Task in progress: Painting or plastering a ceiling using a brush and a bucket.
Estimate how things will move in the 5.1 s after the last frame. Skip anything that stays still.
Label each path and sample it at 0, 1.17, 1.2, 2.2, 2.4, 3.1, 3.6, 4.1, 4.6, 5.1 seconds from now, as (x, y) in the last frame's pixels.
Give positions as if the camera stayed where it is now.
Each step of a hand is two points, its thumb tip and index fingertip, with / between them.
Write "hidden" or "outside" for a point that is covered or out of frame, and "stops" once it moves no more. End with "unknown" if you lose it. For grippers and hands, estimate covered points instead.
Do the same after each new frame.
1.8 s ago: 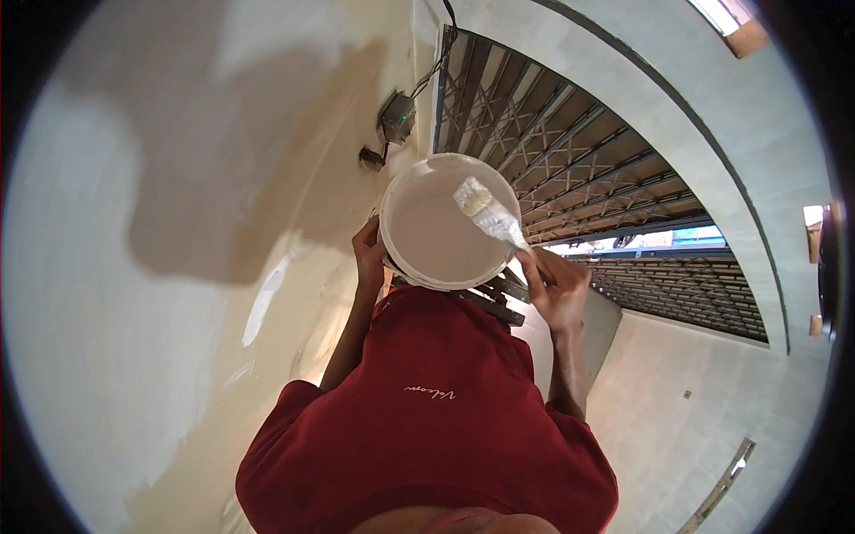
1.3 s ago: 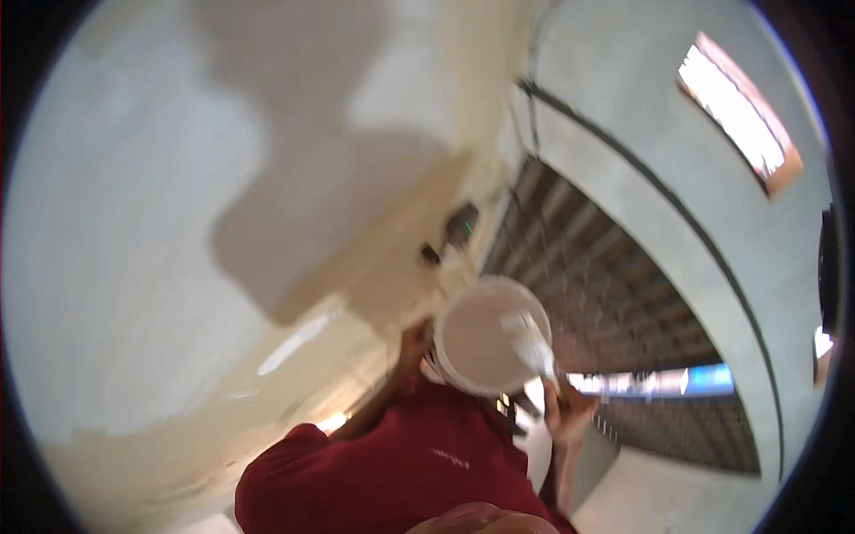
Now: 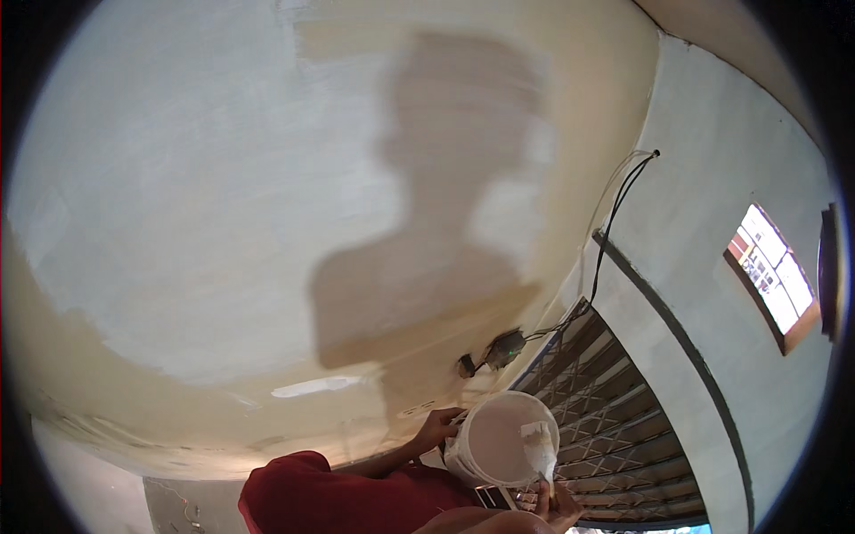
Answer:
wide paint brush: (541, 457) (533, 459) (532, 458) (538, 454) (538, 453) (537, 457) (541, 460) (547, 455) (545, 459) (596, 292)
right hand: (543, 480)/(549, 480) (537, 483)/(546, 483) (537, 483)/(545, 484) (543, 482)/(551, 479) (544, 479)/(554, 476) (541, 483)/(549, 482) (542, 485)/(549, 483) (548, 481)/(548, 481) (551, 488)/(547, 499) (605, 333)/(604, 333)

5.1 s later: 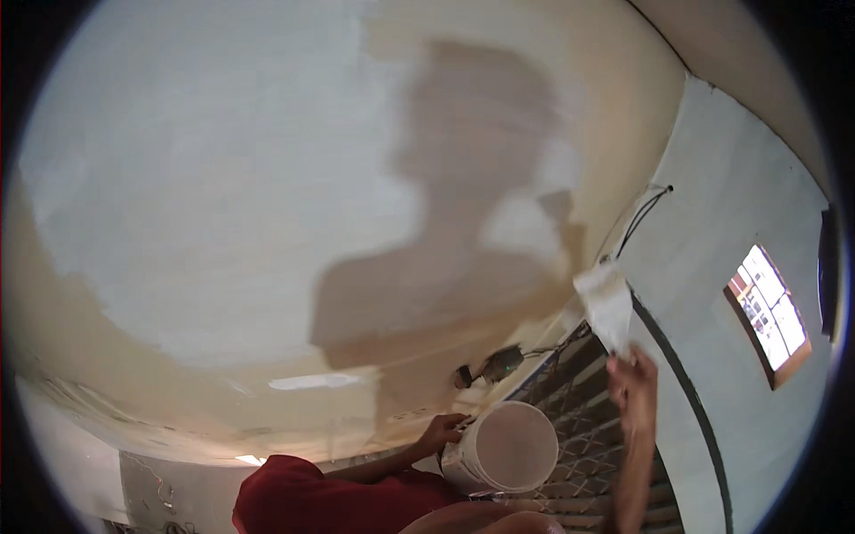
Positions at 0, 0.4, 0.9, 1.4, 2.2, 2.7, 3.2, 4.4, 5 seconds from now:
wide paint brush: (609, 314) (513, 11) outside outside outside (651, 29) (629, 11) hidden hidden
right hand: (615, 352)/(612, 352) (554, 43)/(555, 27) outside outside outside (676, 47)/(671, 37) (651, 15)/(651, 9) outside outside

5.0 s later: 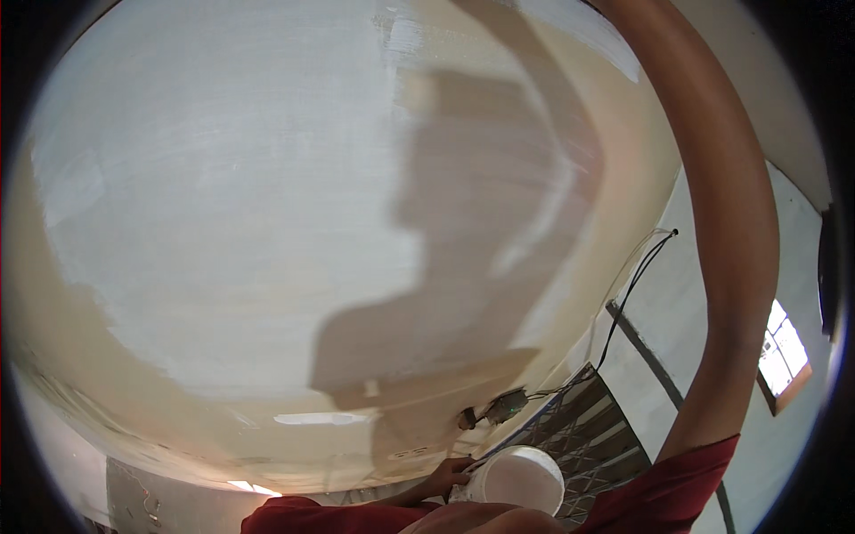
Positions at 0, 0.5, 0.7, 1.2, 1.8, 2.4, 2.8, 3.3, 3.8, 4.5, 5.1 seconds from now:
wide paint brush: hidden hidden hidden (626, 54) (641, 56) (481, 18) (623, 70) (633, 84) (495, 24) (492, 28) (663, 115)
right hand: outside outside (596, 6)/outside (660, 68)/(657, 56) (667, 75)/(667, 62) (540, 22)/(528, 1) (649, 89)/(642, 71) (653, 92)/(656, 84) outside (551, 23)/(548, 15) (678, 122)/(675, 110)

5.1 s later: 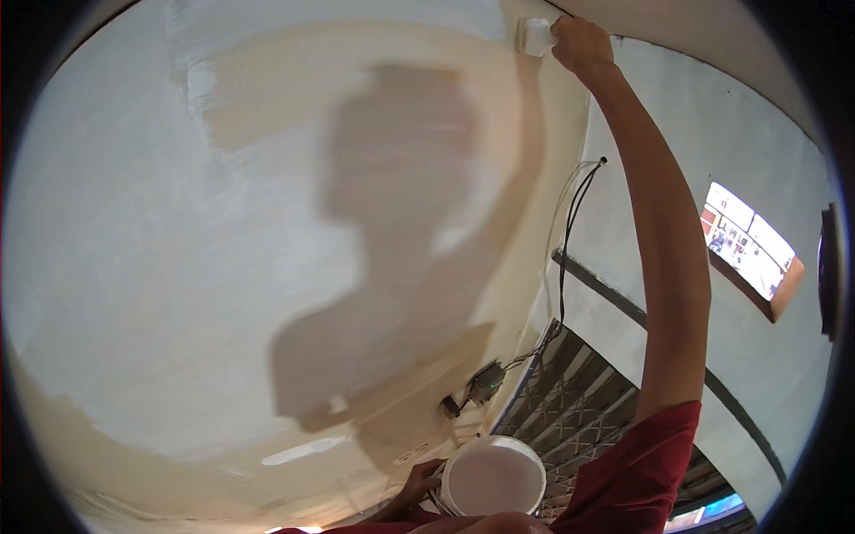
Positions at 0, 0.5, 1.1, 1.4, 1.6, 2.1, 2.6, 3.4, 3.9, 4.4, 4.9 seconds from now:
wide paint brush: (540, 37) (281, 40) (214, 71) (329, 42) (420, 36) (537, 58) (250, 46) (224, 1) outside (552, 24) (270, 1)
white plastic paint bucket: (492, 478) (501, 473) (494, 474) (495, 475) (494, 474) (497, 472) (501, 468) (502, 449) stops
right hand: (560, 39)/(553, 27) (303, 10)/(307, 5) (256, 47)/(247, 33) (389, 38)/(379, 26) (465, 39)/(452, 19) (560, 61)/(560, 52) (270, 38)/(279, 22) outside outside (574, 34)/(574, 19) outside

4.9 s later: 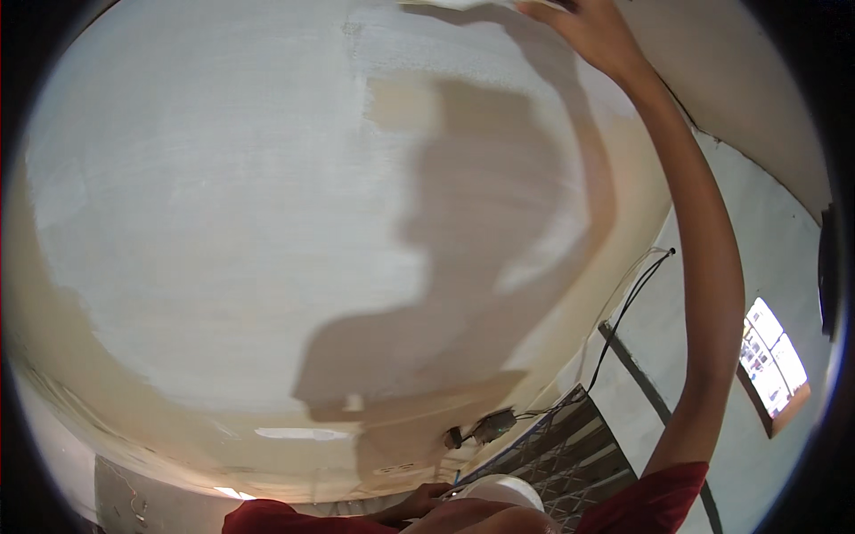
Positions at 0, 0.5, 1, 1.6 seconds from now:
wide paint brush: (468, 3) hidden hidden (659, 104)
white plastic paint bucket: (501, 491) (489, 521) (490, 516) (487, 512)

